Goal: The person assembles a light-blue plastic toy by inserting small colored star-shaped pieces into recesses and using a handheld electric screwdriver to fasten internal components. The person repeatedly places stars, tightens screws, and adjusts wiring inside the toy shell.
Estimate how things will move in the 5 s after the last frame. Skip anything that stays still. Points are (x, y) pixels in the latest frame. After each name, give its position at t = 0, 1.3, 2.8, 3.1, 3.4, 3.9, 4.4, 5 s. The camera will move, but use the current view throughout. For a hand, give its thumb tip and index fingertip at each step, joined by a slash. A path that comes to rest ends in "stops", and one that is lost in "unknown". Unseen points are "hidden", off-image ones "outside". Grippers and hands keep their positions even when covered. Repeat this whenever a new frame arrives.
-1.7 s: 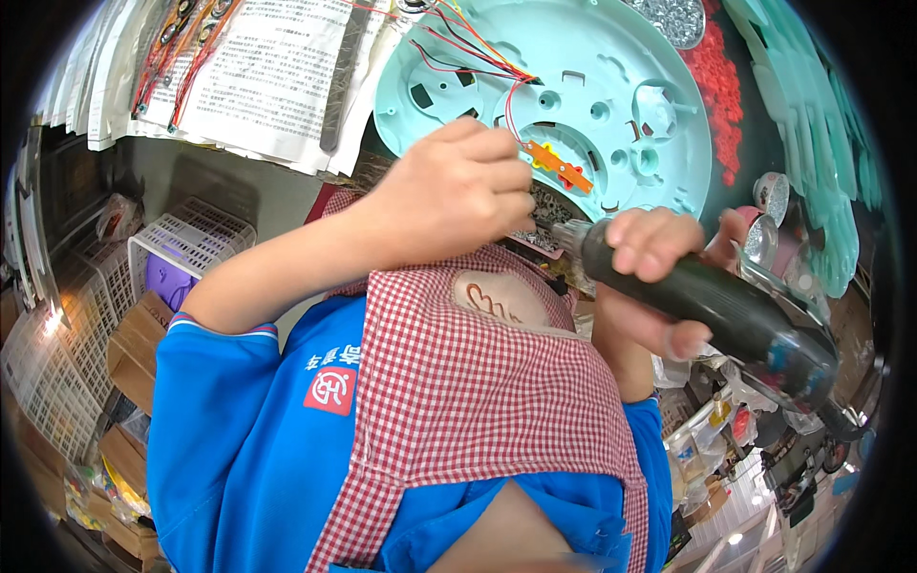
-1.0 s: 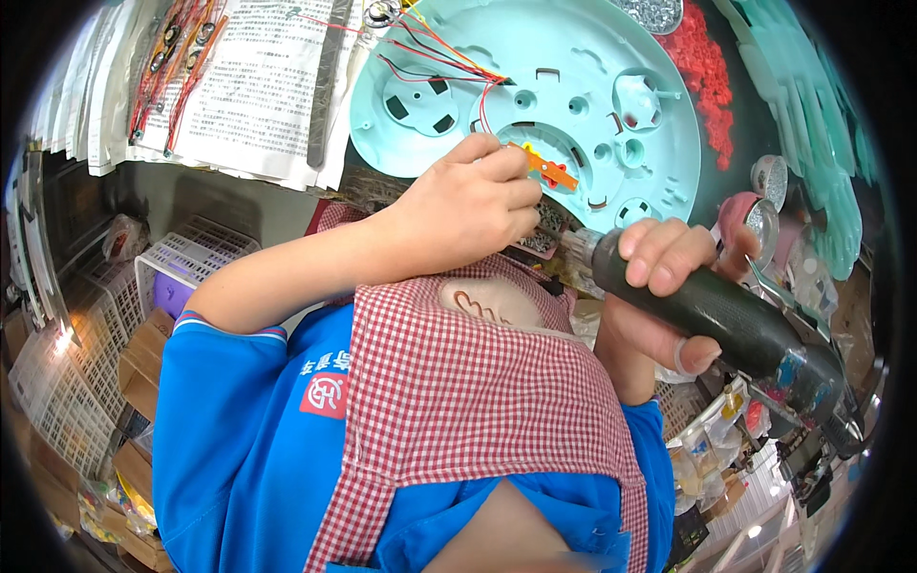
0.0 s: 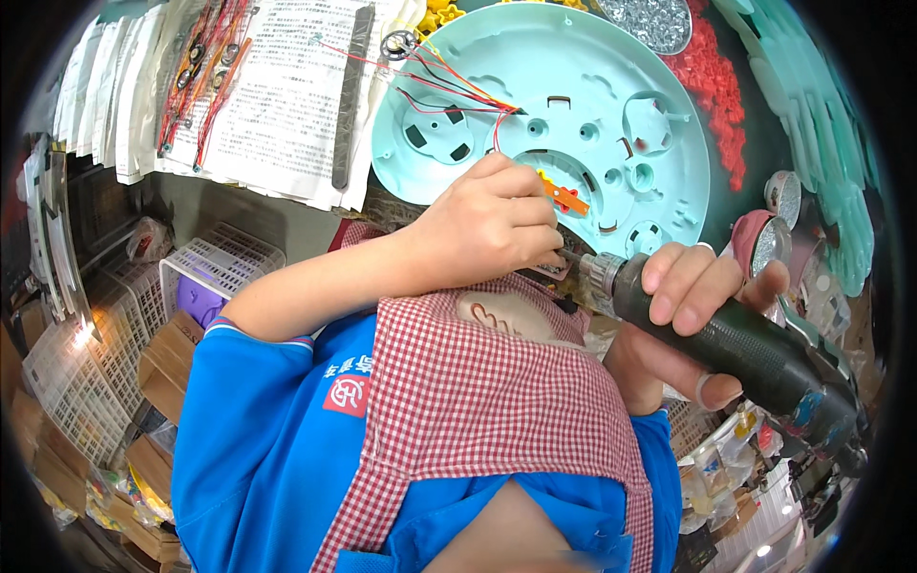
black electric screwdriver: (738, 344) (734, 248) (785, 300) (774, 293) (775, 298) (775, 294) (776, 293) (782, 292)
orange circuit board with wires and speaker: (562, 196) (516, 116) (554, 199) stops
left hand: (543, 254)/(547, 237) (419, 16)/(421, 7) (621, 184)/(634, 177) (622, 182)/(631, 172) (631, 193)/(643, 181) (626, 193)/(640, 180) outside (665, 121)/(669, 110)
right hand: (731, 435)/(792, 248) (720, 291)/(731, 145) (807, 344)/(839, 268) (782, 342)/(819, 241) (777, 374)/(828, 248) (776, 369)/(827, 240) (775, 312)/(807, 210) (782, 347)/(826, 217)

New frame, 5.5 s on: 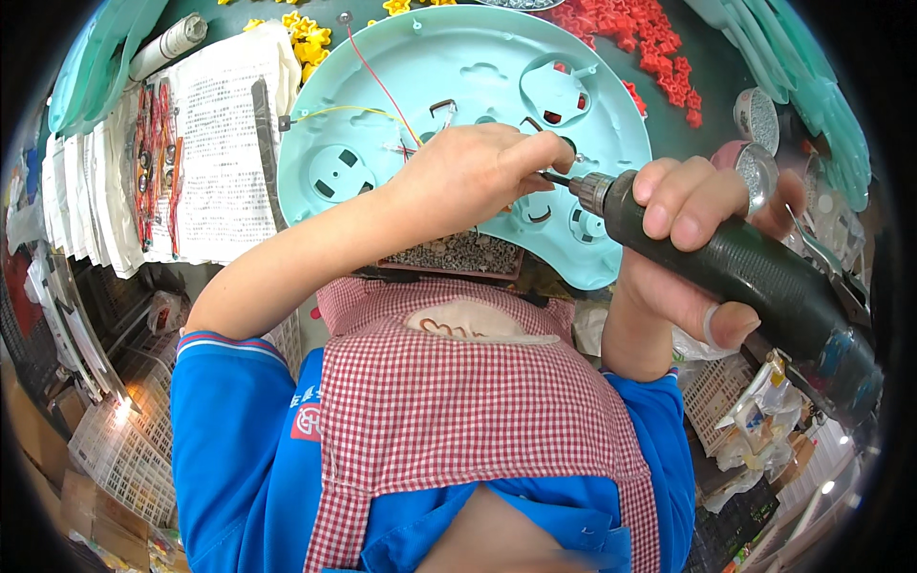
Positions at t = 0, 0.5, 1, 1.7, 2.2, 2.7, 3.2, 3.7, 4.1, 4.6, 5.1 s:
black electric screwdriver: (738, 269) (734, 215) (738, 182) (778, 209) stops
orange circuit board with wires and speaker: (410, 146) (410, 146) (410, 146) (465, 179) (483, 166) (472, 171) (464, 178) (475, 175) (475, 176) (473, 180) (482, 187)
left hand: (541, 187)/(553, 161) (529, 213)/(542, 163) (505, 193)/(522, 160) (446, 191)/(467, 158) (487, 165)/(491, 171) (439, 156)/(436, 141) (438, 218)/(413, 145) (461, 220)/(440, 139) (456, 219)/(440, 138) (455, 219)/(437, 139) (469, 224)/(463, 134)
right hand: (739, 389)/(795, 171) (727, 276)/(746, 95) (762, 261)/(737, 120) (465, 206)/(461, 174) (511, 139)/(485, 120) (470, 149)/(448, 134) (468, 143)/(453, 136) (519, 135)/(497, 123) (515, 138)/(483, 117) (513, 132)/(487, 118) (553, 165)/(537, 148)

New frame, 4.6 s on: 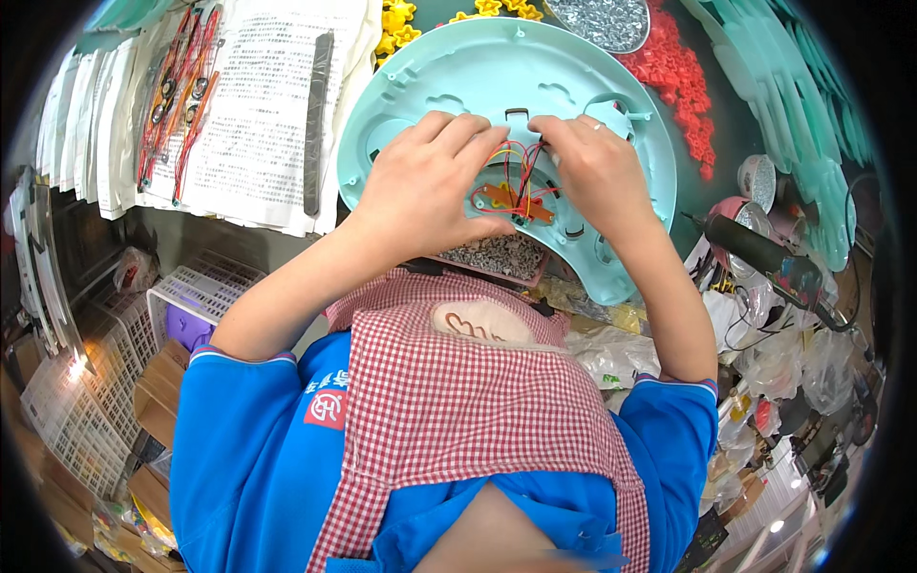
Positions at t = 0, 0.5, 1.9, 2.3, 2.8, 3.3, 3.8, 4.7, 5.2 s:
light-blue plastic toy shell: (516, 129) (516, 129) (503, 96) hidden hidden hidden hidden hidden hidden
light-blue plastic toy shell: hidden hidden hidden hidden outside (524, 138) stops
orange circuit board with wires and speaker: (519, 186) (524, 193) (506, 157) hidden hidden hidden hidden hidden hidden
left hand: (497, 219)/(502, 140) (509, 226)/(526, 142) (349, 167)/(367, 159) unknown
right hand: (564, 151)/(547, 133) (593, 188)/(583, 170) (673, 159)/(688, 129) (664, 58)/(664, 44) outside (578, 281)/(585, 268) (653, 134)/(651, 119) (545, 204)/(549, 186) (519, 263)/(522, 258)

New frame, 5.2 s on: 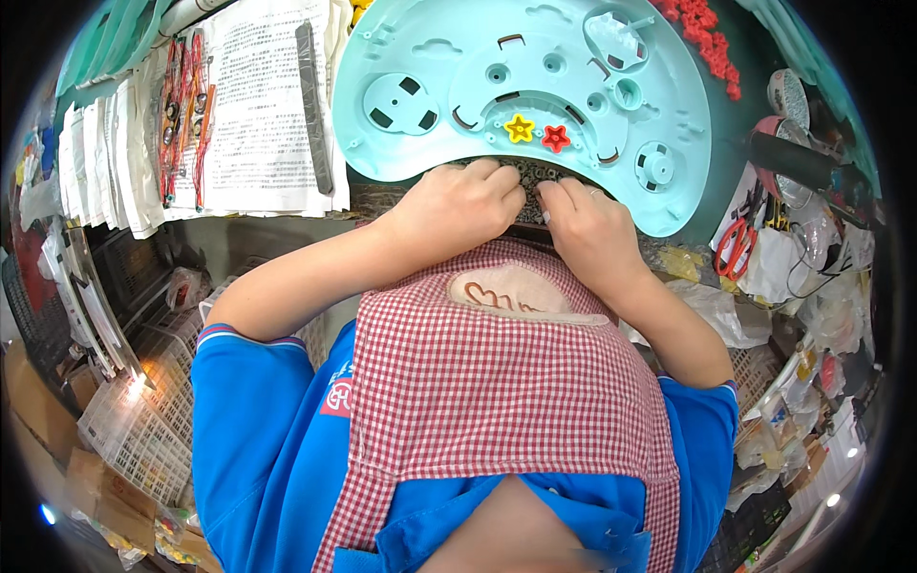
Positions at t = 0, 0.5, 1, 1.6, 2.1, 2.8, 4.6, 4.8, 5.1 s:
black electric screwdriver: (805, 166) (805, 166) (805, 166) (805, 166) (805, 166) (805, 166) (811, 273) (776, 241) (711, 223)
orange circuit board with wires and speaker: hidden hidden hidden hidden hidden hidden (167, 83) (386, 32) (484, 63)
left hand: (494, 206)/(496, 199) (487, 205)/(488, 202) (519, 144)/(528, 138) (518, 117)/(518, 115) (518, 117)/(514, 114) (454, 162)/(460, 143) unknown
right hand: (551, 212)/(552, 206) (545, 203)/(546, 202) (582, 151)/(574, 130) (577, 133)/(572, 122) (572, 134)/(576, 126) (578, 139)/(578, 129) (821, 321)/(835, 188) (775, 309)/(770, 125) (661, 243)/(672, 105)

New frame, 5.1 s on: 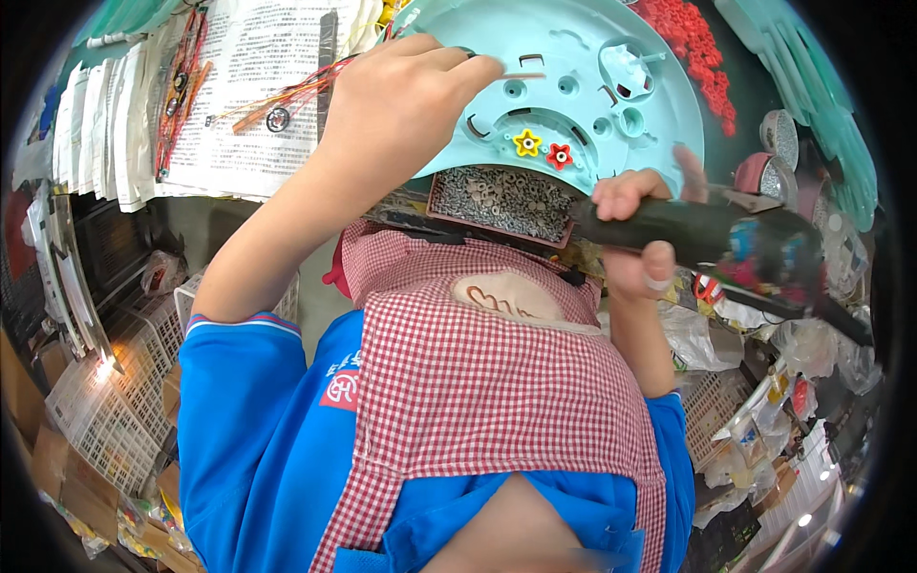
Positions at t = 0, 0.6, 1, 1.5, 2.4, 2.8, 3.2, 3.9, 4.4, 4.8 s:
black electric screwdriver: (702, 241) (710, 261) (727, 275) (764, 258) (749, 254) (708, 269) (736, 279) (752, 258) (748, 245) (723, 223)
orange circuit board with wires and speaker: (509, 76) (437, 103) (444, 128) (556, 151) (566, 160) (542, 153) (542, 153) (542, 153) (562, 158) (554, 160)
left hand: (464, 92)/(478, 79) (494, 173)/(518, 168) (527, 219)/(536, 209) (560, 160)/(563, 143) (551, 156)/(555, 150) (522, 214)/(524, 197) (538, 222)/(539, 212) (544, 195)/(547, 180) (543, 167)/(538, 148) (522, 144)/(517, 139)
right hand: (657, 256)/(674, 136) (698, 323)/(718, 157) (739, 362)/(764, 173) (768, 321)/(798, 176) (734, 316)/(757, 147) (694, 339)/(714, 160) (747, 367)/(768, 172) (772, 360)/(801, 161) (753, 329)/(780, 139) (681, 262)/(709, 98)

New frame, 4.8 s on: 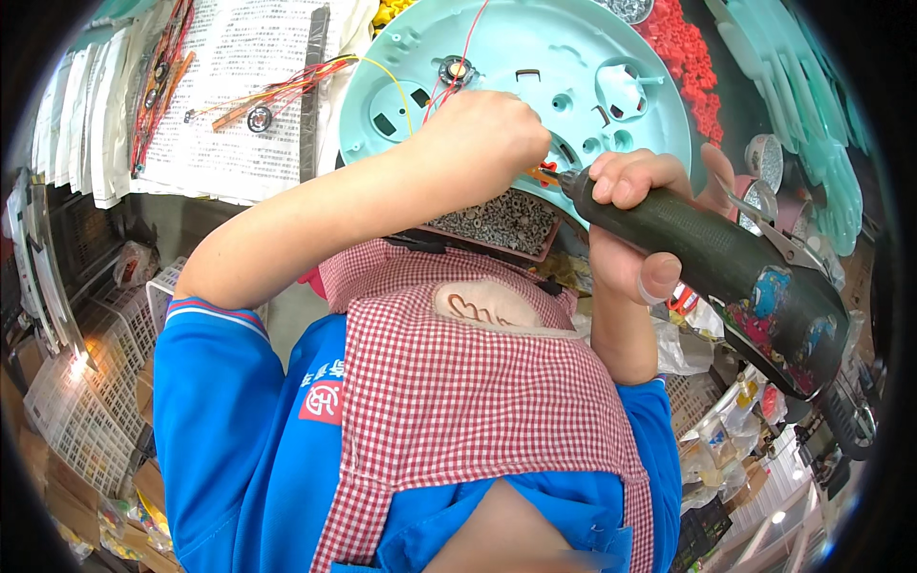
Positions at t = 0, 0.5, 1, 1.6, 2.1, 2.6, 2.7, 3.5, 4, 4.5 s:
black electric screwdriver: (709, 265) (694, 246) (730, 245) (730, 232) (664, 201) (795, 255) (796, 219) (782, 256) (770, 260) (777, 263)
orange circuit board with wires and speaker: (540, 175) (539, 173) (544, 172) (544, 172) (503, 160) (528, 165) (528, 165) (537, 176) (538, 180) (551, 180)
left hand: (510, 157)/(505, 152) (506, 154)/(499, 152) (522, 179)/(526, 167) (515, 183)/(516, 160) (482, 181)/(491, 144) (416, 80)/(438, 49) (399, 93)/(430, 52) (616, 158)/(621, 146) (602, 149)/(611, 140) (606, 163)/(619, 146)
right hand: (664, 304)/(710, 137) (615, 250)/(655, 104) (744, 351)/(772, 137) (745, 341)/(765, 116) (585, 217)/(612, 58) (806, 283)/(830, 214) (794, 205)/(808, 177) (798, 306)/(824, 221) (772, 306)/(802, 208) (774, 344)/(815, 213)

